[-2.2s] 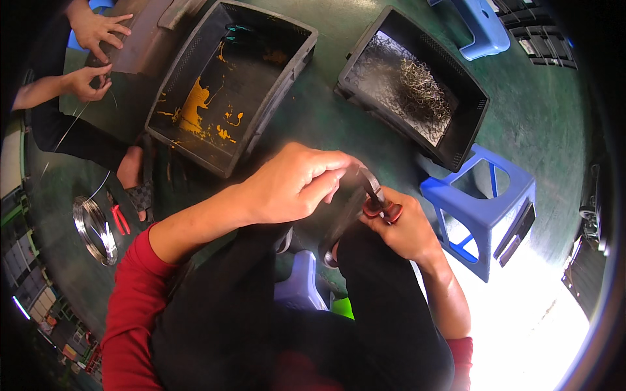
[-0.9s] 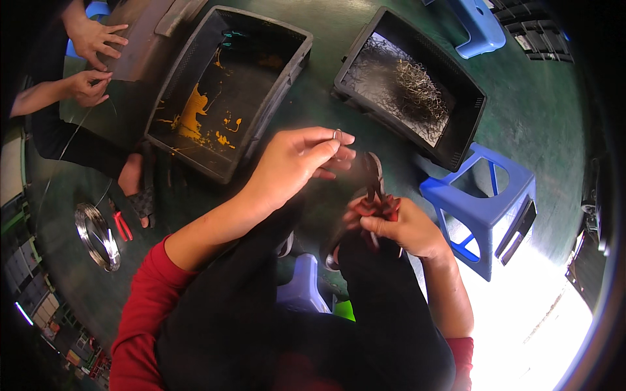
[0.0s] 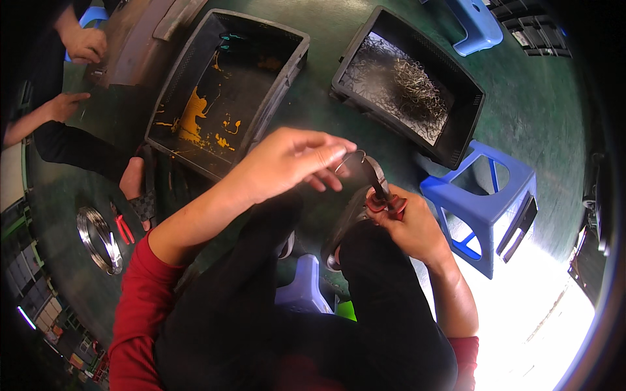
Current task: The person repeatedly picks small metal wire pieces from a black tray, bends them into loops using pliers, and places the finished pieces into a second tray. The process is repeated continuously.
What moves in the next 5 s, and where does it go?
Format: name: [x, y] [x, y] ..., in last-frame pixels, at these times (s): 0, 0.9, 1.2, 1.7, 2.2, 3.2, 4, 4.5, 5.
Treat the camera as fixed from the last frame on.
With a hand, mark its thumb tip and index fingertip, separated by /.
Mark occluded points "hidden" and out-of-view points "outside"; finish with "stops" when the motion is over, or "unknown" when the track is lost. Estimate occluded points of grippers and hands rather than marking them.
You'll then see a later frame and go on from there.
red-handled pliers: [381, 190] [380, 190] [384, 187] [382, 187] [383, 190] [370, 203] [345, 210] [351, 209] [351, 221]
small bent wire piece: [352, 159] [354, 161] [355, 160] [355, 160] [338, 152] [324, 157] [326, 163] [320, 156] [356, 66]
left hand: [337, 150]/[352, 150] [341, 165]/[356, 164] [347, 166]/[359, 164] [350, 172]/[360, 168] [332, 151]/[342, 152] [323, 155]/[334, 149] [309, 158]/[318, 157] [308, 155]/[314, 151] [353, 75]/[355, 58]
right hand: [373, 212]/[372, 202] [374, 207]/[377, 200] [381, 198]/[380, 190] [382, 197]/[381, 189] [373, 211]/[370, 196] [360, 227]/[356, 207] [334, 239]/[327, 223] [340, 235]/[333, 223] [340, 242]/[337, 233]

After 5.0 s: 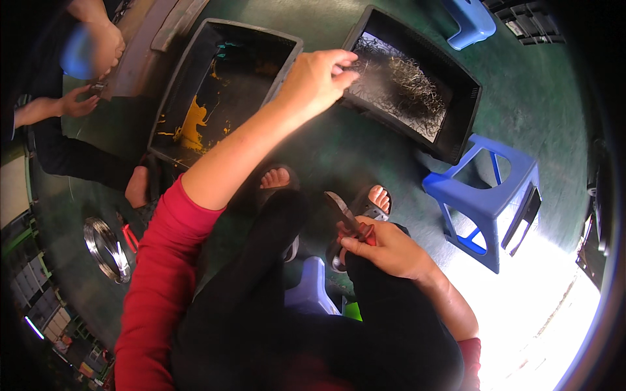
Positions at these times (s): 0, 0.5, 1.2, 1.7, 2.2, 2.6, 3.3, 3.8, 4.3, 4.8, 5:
red-handled pliers: [352, 221] [365, 199] [379, 194] [387, 203] [384, 202] stops
left hand: [347, 76]/[348, 59] [303, 202]/[308, 202] [300, 190]/[304, 193] [281, 189]/[286, 193] [280, 186]/[285, 191] [282, 183]/[289, 187] [282, 181]/[288, 186] stops
right hand: [342, 242]/[340, 234] [364, 215]/[369, 208] [368, 202]/[369, 204] [383, 216]/[384, 214] [380, 215]/[380, 204] [378, 215]/[379, 204] [378, 214]/[379, 203] [377, 214]/[378, 202] [378, 210]/[379, 202] [379, 212]/[379, 200] [377, 212]/[376, 198]

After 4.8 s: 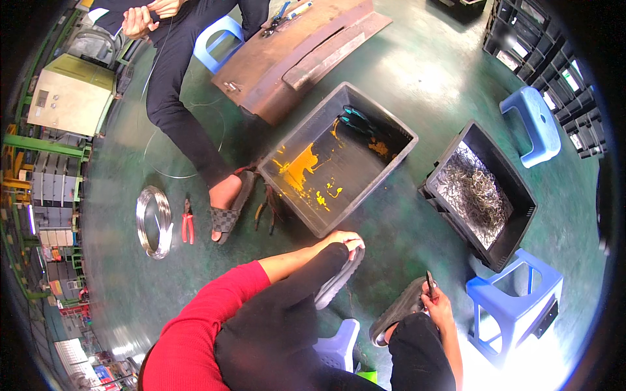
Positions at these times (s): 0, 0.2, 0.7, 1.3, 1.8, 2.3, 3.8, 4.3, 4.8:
red-handled pliers: [431, 287] [431, 287] [414, 288] [415, 287] [415, 287] [414, 286] [430, 342] hidden hidden
right hand: [423, 299]/[426, 289] [421, 299]/[425, 287] [410, 302]/[422, 284] [407, 300]/[423, 283] [407, 300]/[422, 283] [407, 300]/[422, 283] [416, 347]/[425, 344] [412, 346]/[420, 342] [412, 338]/[414, 333]

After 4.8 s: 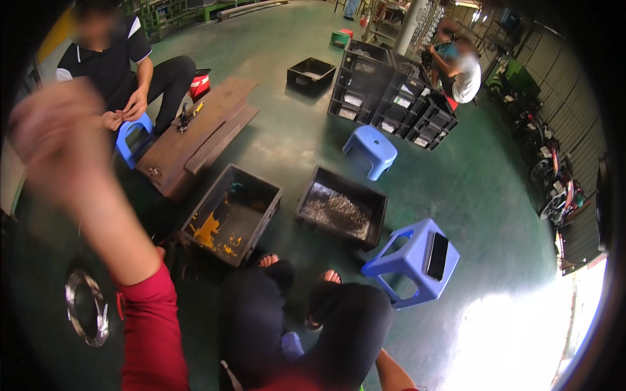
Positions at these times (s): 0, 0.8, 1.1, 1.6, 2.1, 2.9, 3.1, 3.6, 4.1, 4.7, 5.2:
red-handled pliers: hidden [305, 264] [312, 277] [313, 275] [315, 252] [326, 221] [326, 221] [320, 239] [314, 240] [317, 241] [321, 240]
small bent wire piece: hidden hidden [236, 220] [220, 228] [255, 215] [306, 222] [305, 221] [290, 221] [294, 223] [296, 226] [296, 228]
left hand: [81, 105]/[86, 98] [276, 217]/[281, 216] [223, 217]/[226, 216] [222, 228]/[220, 227] [248, 219]/[246, 218] [297, 223]/[298, 221] [305, 222]/[307, 223] [286, 224]/[286, 221] [287, 222]/[289, 218] [290, 222]/[282, 237] [292, 222]/[281, 240]
right hand: [355, 341]/[355, 337] [305, 272]/[305, 266] [310, 285]/[308, 279] [310, 284]/[310, 279] [307, 261]/[307, 255] [314, 223]/[315, 219] [313, 223]/[315, 219] [316, 246]/[314, 240] [313, 249]/[312, 244] [315, 249]/[314, 248] [327, 248]/[321, 236]

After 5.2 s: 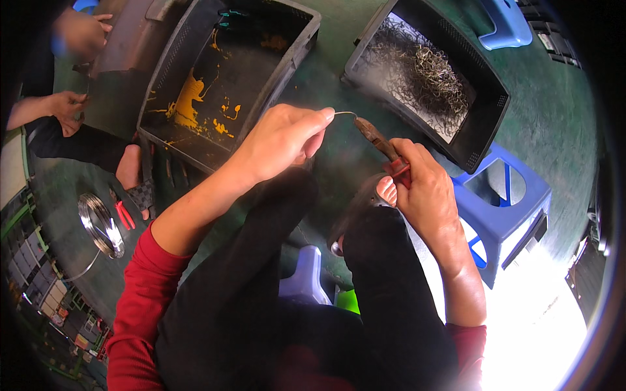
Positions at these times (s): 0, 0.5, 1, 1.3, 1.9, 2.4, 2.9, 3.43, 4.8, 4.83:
red-handled pliers: [390, 153] [394, 154] [390, 157] [385, 171] [385, 172] [389, 177] [392, 169] stops
small bent wire piece: [341, 112] [344, 112] [348, 119] [348, 125] [350, 133] [356, 139] [362, 132] [355, 116] [353, 122] [353, 122]
left hand: [331, 110]/[299, 154] [329, 110]/[302, 155] [332, 122]/[338, 118] [330, 124]/[340, 126] [337, 130]/[344, 133] [343, 140]/[349, 141] [351, 138]/[356, 140] [346, 123]/[353, 123] [339, 121]/[328, 144] [339, 121]/[329, 144]
right hand: [396, 173]/[393, 147] [401, 170]/[399, 144] [391, 177]/[392, 157] [380, 194]/[373, 181] [379, 195]/[370, 182] [376, 194]/[370, 192] [377, 184]/[375, 179] [379, 187]/[374, 181] [377, 191]/[377, 184] [375, 191]/[375, 185]

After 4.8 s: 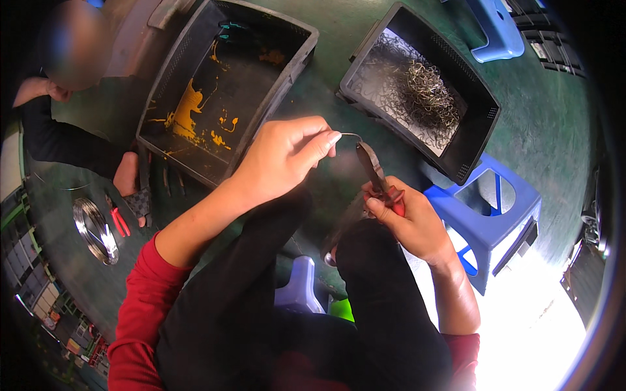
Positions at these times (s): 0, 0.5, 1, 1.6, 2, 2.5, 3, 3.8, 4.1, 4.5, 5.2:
red-handled pliers: [379, 181] [387, 170] [389, 171] [384, 182] [385, 182] [385, 182] [385, 184] [387, 185] [390, 188] [388, 185] [386, 178]
small bent wire piece: [347, 134] [348, 133] [343, 133] [351, 138] [354, 143] [354, 143] [354, 145] [357, 148] [362, 153] [361, 150] [344, 134]
left hand: [334, 133]/[324, 155] [333, 135]/[317, 164] [326, 116]/[320, 142] [334, 135]/[342, 139] [338, 139]/[346, 143] [340, 142]/[348, 145] [342, 145]/[346, 146] [344, 146]/[353, 144] [343, 152]/[352, 152] [345, 152]/[356, 151] [340, 138]/[348, 143]
right hand: [367, 199]/[367, 193] [392, 195]/[393, 165] [392, 188]/[392, 170] [375, 203]/[372, 195] [376, 204]/[371, 199] [376, 203]/[370, 196] [374, 203]/[368, 197] [375, 201]/[370, 202] [375, 203]/[376, 204] [371, 198]/[373, 195] [374, 194]/[371, 193]

